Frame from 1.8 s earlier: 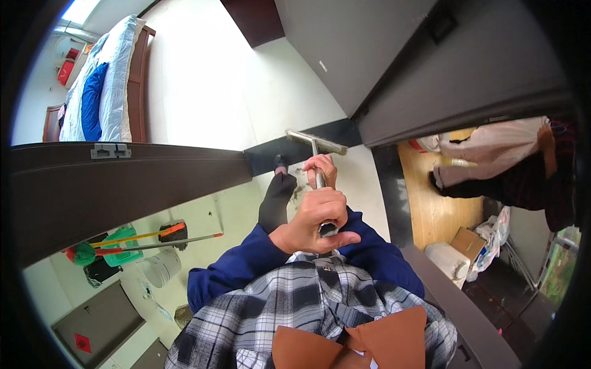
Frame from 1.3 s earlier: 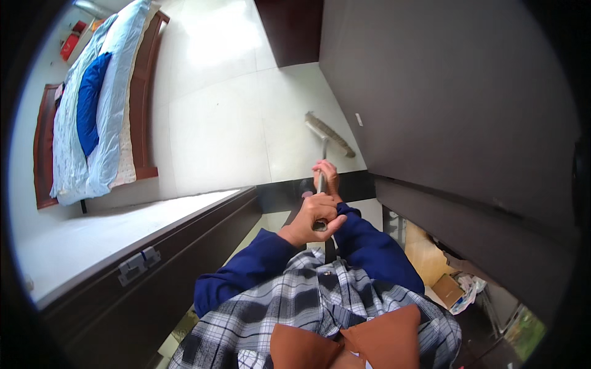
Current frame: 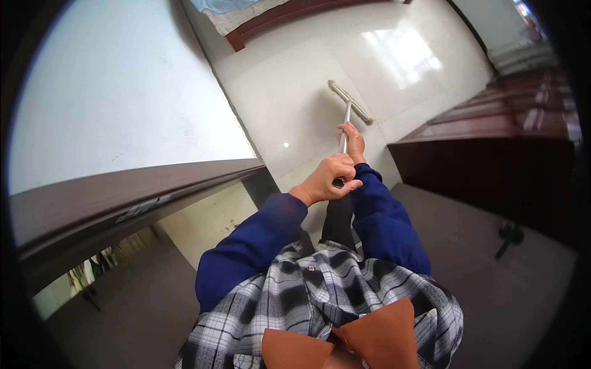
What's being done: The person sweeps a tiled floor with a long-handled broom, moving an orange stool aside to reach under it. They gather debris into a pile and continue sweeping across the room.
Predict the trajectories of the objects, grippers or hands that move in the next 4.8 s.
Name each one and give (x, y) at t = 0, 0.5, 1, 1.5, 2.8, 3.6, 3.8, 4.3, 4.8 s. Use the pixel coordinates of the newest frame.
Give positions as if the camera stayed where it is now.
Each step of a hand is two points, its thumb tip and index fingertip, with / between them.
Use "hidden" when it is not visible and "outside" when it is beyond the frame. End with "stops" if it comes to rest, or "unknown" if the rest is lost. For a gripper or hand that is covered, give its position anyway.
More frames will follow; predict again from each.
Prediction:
long metal-handled broom: (347, 118) (297, 120) (284, 158) (284, 187) (313, 154) (269, 247) (268, 247) (250, 294) (231, 296)
left hand: (360, 185)/(343, 184) (366, 155)/(348, 167) (339, 179)/(328, 199) (334, 211)/(324, 228) (394, 163)/(379, 182) (315, 272)/(306, 289) (275, 290)/(278, 302) (268, 291)/(267, 302) (234, 257)/(239, 264)
right hand: (343, 133)/(340, 131) (306, 142)/(300, 142) (305, 175)/(301, 178) (305, 193)/(303, 195) (325, 160)/(325, 157) (287, 234)/(284, 232) (286, 238)/(279, 236) (263, 283)/(256, 280) (215, 298)/(214, 290)

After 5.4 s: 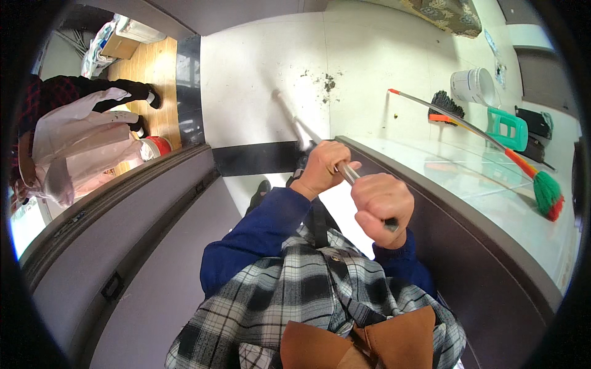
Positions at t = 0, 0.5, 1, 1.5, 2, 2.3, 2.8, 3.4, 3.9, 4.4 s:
long metal-handled broom: (312, 137) (320, 106) (198, 100) (231, 71) (300, 51) (265, 17) (277, 15) (323, 45) (388, 58) (405, 63)
left hand: (359, 164)/(339, 162) (354, 139)/(338, 139) (244, 120)/(237, 119) (278, 109)/(267, 107) (330, 87)/(321, 86) (301, 59)/(289, 61) (308, 55)/(304, 54) (351, 90)/(344, 88) (400, 104)/(389, 103) (409, 106)/(401, 104)
right hand: (355, 214)/(376, 220) (328, 186)/(348, 193) (229, 119)/(237, 125) (221, 113)/(238, 123) (306, 74)/(322, 82) (278, 29)/(300, 38) (299, 14)/(304, 24) (381, 45)/(396, 61) (445, 101)/(455, 118) (442, 98)/(451, 113)

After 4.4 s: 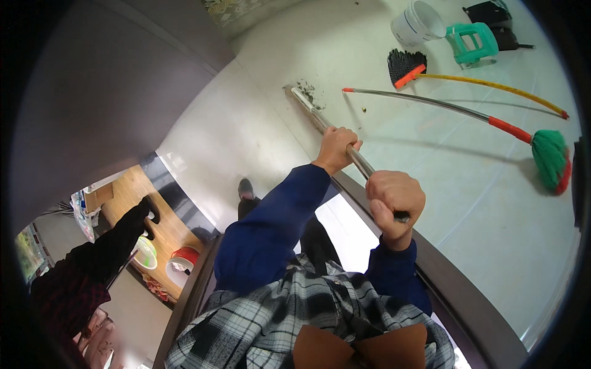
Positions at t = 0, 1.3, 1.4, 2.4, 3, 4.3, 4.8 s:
long metal-handled broom: (325, 126) (296, 148) (289, 148) (368, 104) (366, 95) (343, 69) (368, 90)
right hand: (371, 204)/(389, 210) (318, 160)/(325, 182) (313, 161)/(321, 183) (295, 96)/(301, 105) (310, 84)/(315, 87) (292, 36)/(296, 45) (320, 40)/(320, 46)

